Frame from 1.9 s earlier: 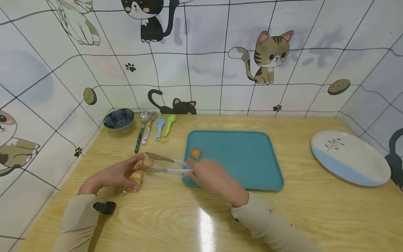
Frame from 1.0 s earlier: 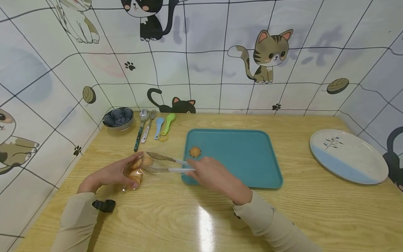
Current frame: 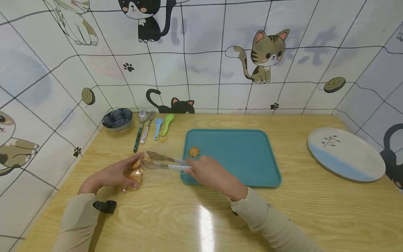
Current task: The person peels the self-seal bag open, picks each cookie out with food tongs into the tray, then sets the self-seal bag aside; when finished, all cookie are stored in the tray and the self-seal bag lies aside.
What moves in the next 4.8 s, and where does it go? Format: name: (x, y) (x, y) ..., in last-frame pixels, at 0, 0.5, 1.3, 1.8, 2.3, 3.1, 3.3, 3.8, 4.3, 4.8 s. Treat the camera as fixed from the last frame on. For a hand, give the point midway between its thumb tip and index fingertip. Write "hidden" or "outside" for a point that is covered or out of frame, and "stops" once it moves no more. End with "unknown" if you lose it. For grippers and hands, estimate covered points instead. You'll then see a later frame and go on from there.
metal tongs with white handles: (175, 164) (177, 164) (178, 164) (177, 163) (180, 164) (187, 165) (186, 165) (189, 164) (213, 159) (241, 148)
star-shaped butter cookie: (147, 160) (148, 161) (149, 160) (148, 160) (152, 161) (161, 166) (160, 166) (162, 165) (180, 159) (211, 144)
right hand: (189, 171) (190, 168) (190, 167) (189, 168) (194, 168) (203, 171) (203, 171) (205, 169) (233, 162) (262, 151)

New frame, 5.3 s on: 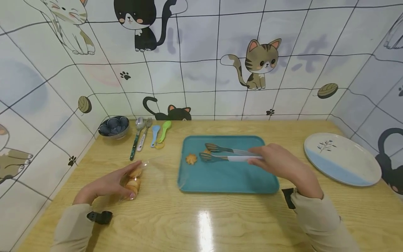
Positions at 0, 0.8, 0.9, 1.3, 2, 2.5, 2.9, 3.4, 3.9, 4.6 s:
metal tongs with white handles: (233, 155) (232, 155) (233, 155) (239, 150) (212, 167) (195, 168) (177, 170) (166, 171) stops
right hand: (251, 158) (250, 158) (252, 157) (259, 152) (233, 167) (213, 168) (193, 172) (182, 172) stops

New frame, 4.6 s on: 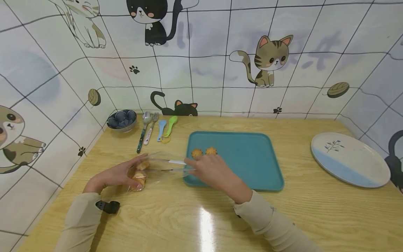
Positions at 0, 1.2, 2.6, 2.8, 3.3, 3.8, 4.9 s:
metal tongs with white handles: (173, 166) (173, 168) (192, 165) (202, 162) (243, 151) (248, 156) (236, 161)
round swirl butter cookie: (142, 166) (142, 168) (157, 165) (165, 163) (199, 158) (203, 166) (204, 156)
right hand: (189, 169) (188, 171) (212, 167) (223, 163) (267, 155) (269, 159) (256, 164)

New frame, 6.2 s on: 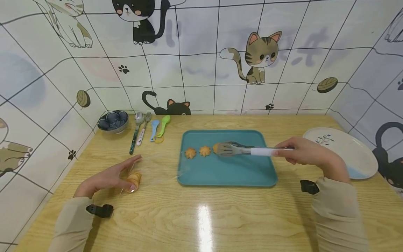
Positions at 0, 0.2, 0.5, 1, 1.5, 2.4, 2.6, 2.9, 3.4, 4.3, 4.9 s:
metal tongs with white handles: (253, 150) (259, 148) (252, 147) (225, 164) (205, 165) (178, 171) (174, 173) (173, 172) (167, 172) (175, 168) (175, 168)
right hand: (275, 155) (280, 151) (274, 150) (247, 164) (225, 167) (194, 173) (190, 174) (188, 172) (182, 173) (189, 169) (190, 169)

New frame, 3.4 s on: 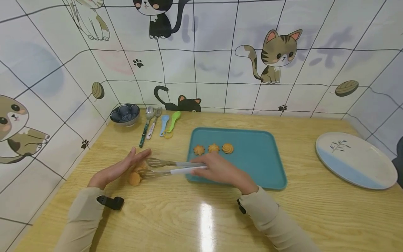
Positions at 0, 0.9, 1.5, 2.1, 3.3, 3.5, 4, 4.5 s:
metal tongs with white handles: (176, 168) (185, 164) (184, 164) (187, 164) (176, 168) (178, 168) (193, 162) (234, 160)
clear self-seal bag: (156, 167) (165, 159) (165, 160) (166, 161) (164, 162) (165, 162) hidden hidden
round golden butter cookie: hidden hidden hidden hidden (146, 173) (147, 171) (159, 162) (192, 157)
left hand: (146, 149) (141, 149) (139, 170) (143, 172) stops
right hand: (191, 170) (199, 166) (200, 166) (204, 164) (195, 170) (196, 169) (212, 162) (256, 162)

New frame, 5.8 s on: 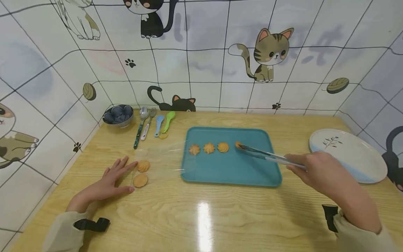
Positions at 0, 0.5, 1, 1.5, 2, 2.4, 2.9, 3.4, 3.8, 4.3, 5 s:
metal tongs with white handles: (271, 156) (273, 157) (268, 154) (282, 148) (290, 152) (294, 156) (248, 160) (224, 168) (206, 166) (181, 166) (174, 168)
round golden butter cookie: (239, 146) (239, 148) (239, 146) (252, 138) stops
right hand: (292, 163) (292, 162) (287, 162) (308, 162) (316, 163) (321, 166) (274, 164) (246, 169) (226, 169) (198, 167) (190, 170)

